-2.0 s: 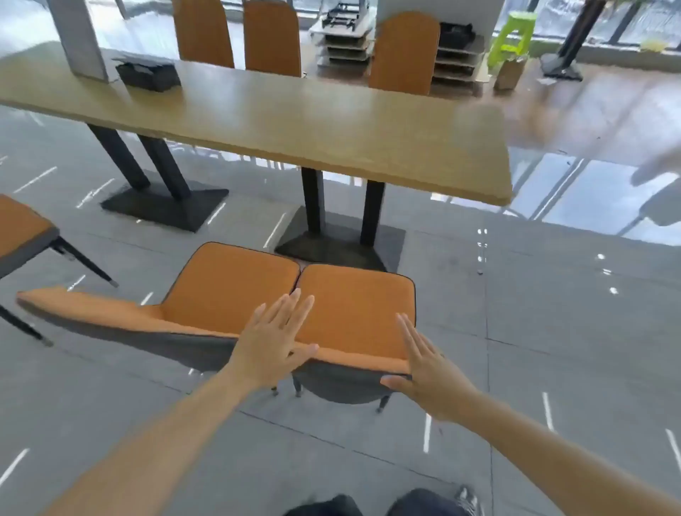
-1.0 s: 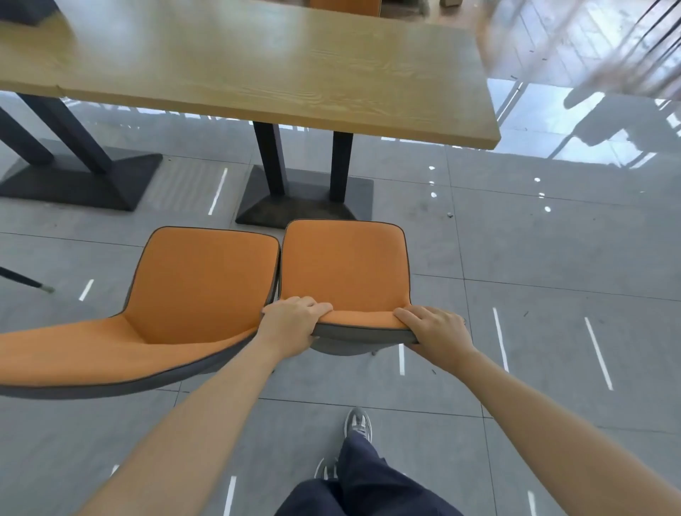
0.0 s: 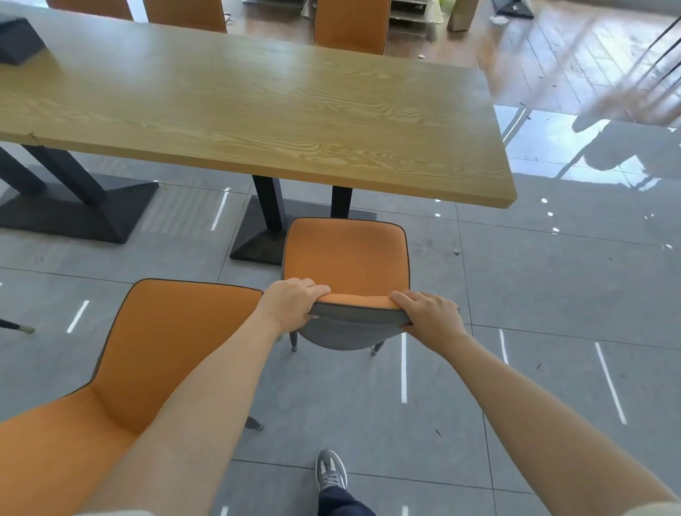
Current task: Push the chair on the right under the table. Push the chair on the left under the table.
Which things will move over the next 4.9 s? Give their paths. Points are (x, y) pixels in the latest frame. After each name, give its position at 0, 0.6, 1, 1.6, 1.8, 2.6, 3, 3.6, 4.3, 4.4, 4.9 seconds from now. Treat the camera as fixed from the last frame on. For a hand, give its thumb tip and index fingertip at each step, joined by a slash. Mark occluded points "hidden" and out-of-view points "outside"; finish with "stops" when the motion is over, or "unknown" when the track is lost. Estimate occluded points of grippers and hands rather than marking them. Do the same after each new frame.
orange chair with grey back: (346, 279) (349, 271) (373, 265) stops
orange chair with grey back: (133, 394) (133, 394) (133, 394) (133, 394) (129, 395) (172, 327) (197, 272) (208, 254) (196, 254) stops
left hand: (316, 309)/(329, 288) (322, 296)/(323, 264) (223, 299)/(221, 254) outside outside outside/(22, 374) (53, 290)/(85, 275) (66, 272)/(78, 239) outside outside outside
right hand: (397, 313)/(389, 290) (390, 302)/(401, 281) (289, 305)/(308, 254) outside/(47, 423) outside/(41, 488) (101, 410)/(104, 393) (159, 297)/(156, 288) (148, 279)/(155, 247) outside outside outside

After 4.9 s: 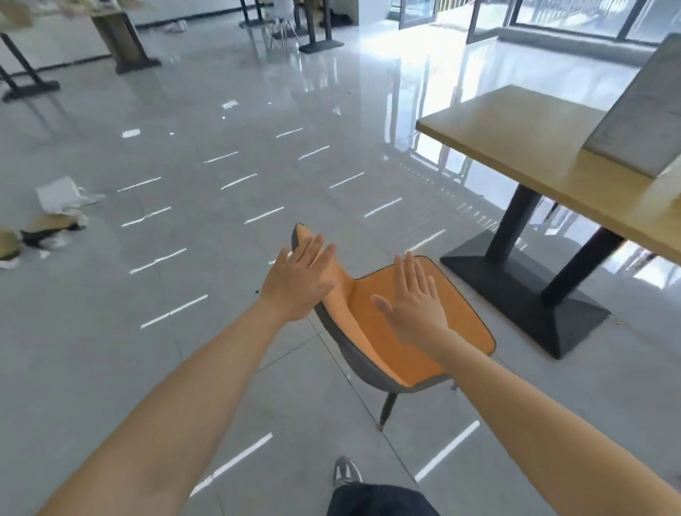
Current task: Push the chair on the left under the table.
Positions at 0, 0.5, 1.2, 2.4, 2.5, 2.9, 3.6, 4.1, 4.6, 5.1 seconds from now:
orange chair with grey back: (383, 325) (383, 325) (387, 299) (482, 251) (481, 249) (482, 251) (595, 90) stops
left hand: (332, 276)/(330, 238) (317, 247)/(331, 223) (321, 255)/(346, 258) (449, 203)/(470, 203) (447, 200)/(467, 201) (448, 210)/(465, 200) (387, 110)/(393, 91) (363, 71)/(368, 57) (390, 38)/(395, 27) (433, 21)/(441, 13)
right hand: (372, 291)/(398, 251) (327, 264)/(355, 239) (349, 308)/(355, 293) (498, 233)/(494, 226) (494, 232)/(489, 225) (466, 221)/(488, 211) (402, 119)/(423, 100) (380, 77)/(399, 61) (406, 44)/(423, 32) (447, 27)/(464, 21)

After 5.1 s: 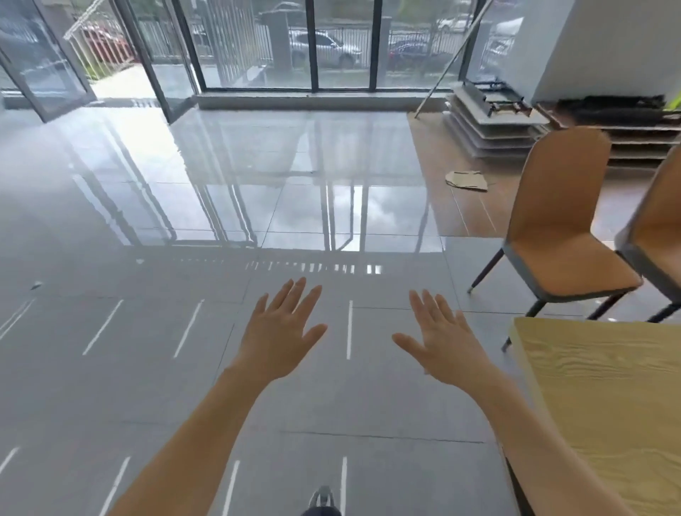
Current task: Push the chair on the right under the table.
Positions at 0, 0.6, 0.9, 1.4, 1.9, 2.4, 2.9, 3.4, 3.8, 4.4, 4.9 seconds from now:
orange chair with grey back: (562, 226) (562, 226) (562, 226) (562, 226) (562, 226) (568, 219) (566, 231) (578, 246) (594, 276) (619, 319) (622, 312)
left hand: (322, 319)/(317, 278) (384, 167)/(386, 151) (411, 128)/(415, 116) (465, 93)/(475, 87) (550, 109)/(571, 103) (578, 139)/(596, 143) (584, 148)/(593, 154) (606, 161)/(615, 167) (639, 186)/(648, 195) (667, 220)/(680, 231) (676, 210)/outside
right hand: (393, 329)/(413, 285) (418, 174)/(432, 163) (436, 137)/(450, 131) (485, 104)/(504, 101) (557, 113)/(580, 114) (568, 134)/(589, 142) (560, 148)/(567, 154) (577, 160)/(581, 165) (603, 182)/(607, 189) (626, 215)/(633, 225) (624, 211)/(631, 219)

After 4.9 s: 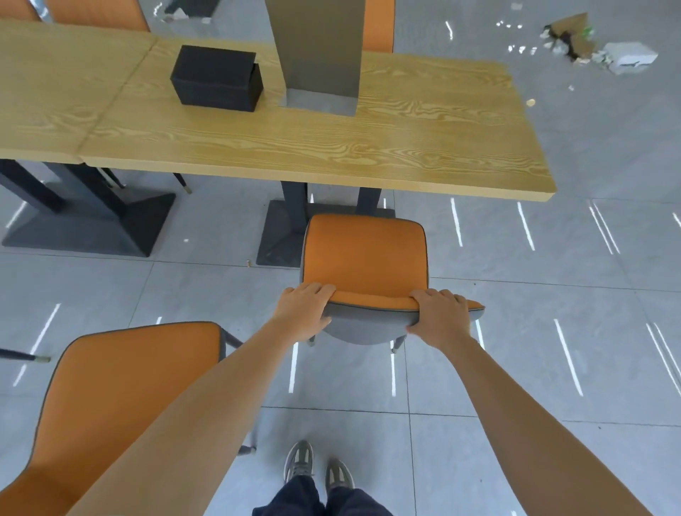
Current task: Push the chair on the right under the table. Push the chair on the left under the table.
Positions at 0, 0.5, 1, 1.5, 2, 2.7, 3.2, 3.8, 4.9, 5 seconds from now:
orange chair with grey back: (365, 277) (400, 270) stops
orange chair with grey back: (112, 410) (112, 410) (112, 410) (117, 438) (123, 430) (162, 342) (195, 277) (193, 264) (122, 272) (122, 272)
left hand: (330, 312)/(333, 284) (193, 340)/(197, 297) outside outside outside outside/(8, 402) (76, 316)/(94, 279) (74, 299)/(83, 265) outside outside
right hand: (409, 321)/(410, 299) (291, 343)/(315, 290) outside/(32, 445) outside outside (61, 447)/(74, 415) (134, 315)/(142, 291) (129, 300)/(140, 275) outside outside

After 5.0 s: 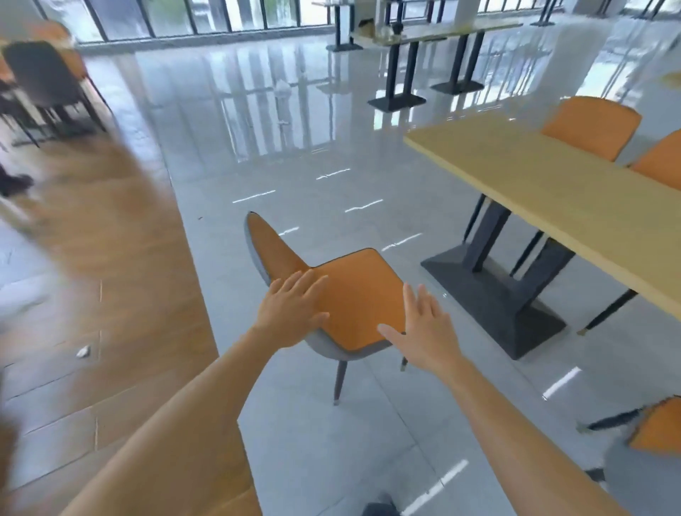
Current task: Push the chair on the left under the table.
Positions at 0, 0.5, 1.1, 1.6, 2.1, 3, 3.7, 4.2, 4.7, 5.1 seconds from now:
orange chair with grey back: (332, 296) (332, 296) (332, 296) (355, 309) (379, 304) (447, 280) (451, 278) (451, 278) (458, 274) (458, 274)
left hand: (330, 308)/(327, 269) (260, 228)/(262, 203) (261, 227)/(284, 210) (259, 241)/(277, 241) (298, 234)/(315, 234) (403, 211)/(420, 209) (406, 204)/(422, 203) (408, 206)/(422, 202) (460, 209)/(483, 203) (543, 278)/(584, 270)
right hand: (377, 321)/(407, 278) (277, 234)/(301, 207) (266, 232)/(302, 220) (274, 278)/(283, 273) (321, 271)/(327, 262) (442, 239)/(444, 229) (441, 232)/(445, 223) (434, 230)/(449, 224) (464, 235)/(506, 234) (542, 299)/(613, 312)

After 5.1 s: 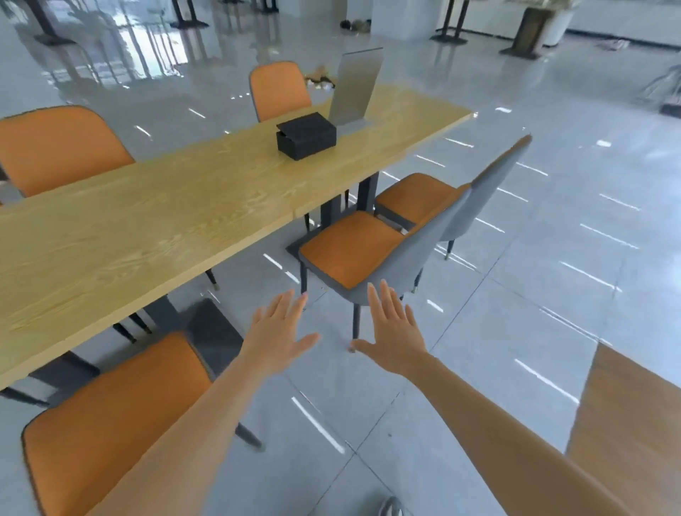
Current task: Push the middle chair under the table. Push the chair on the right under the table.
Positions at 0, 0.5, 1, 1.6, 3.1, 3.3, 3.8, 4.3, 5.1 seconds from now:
orange chair with grey back: (378, 253) (378, 253) (378, 253) (370, 256) (331, 301) (324, 301) (317, 304) (310, 308) (310, 308)
left hand: (317, 328)/(303, 287) (439, 247)/(420, 216) (448, 224)/(432, 201) (428, 232)/(418, 222) (385, 291)/(377, 280) (375, 291)/(368, 278) (372, 289)/(359, 274) (426, 238)/(398, 219) (518, 166)/(501, 146)
right hand: (349, 334)/(372, 279) (464, 248)/(483, 205) (471, 209)/(467, 179) (461, 204)/(442, 199) (429, 252)/(412, 257) (419, 253)/(400, 254) (412, 256)/(390, 250) (437, 225)/(420, 197) (529, 160)/(528, 133)

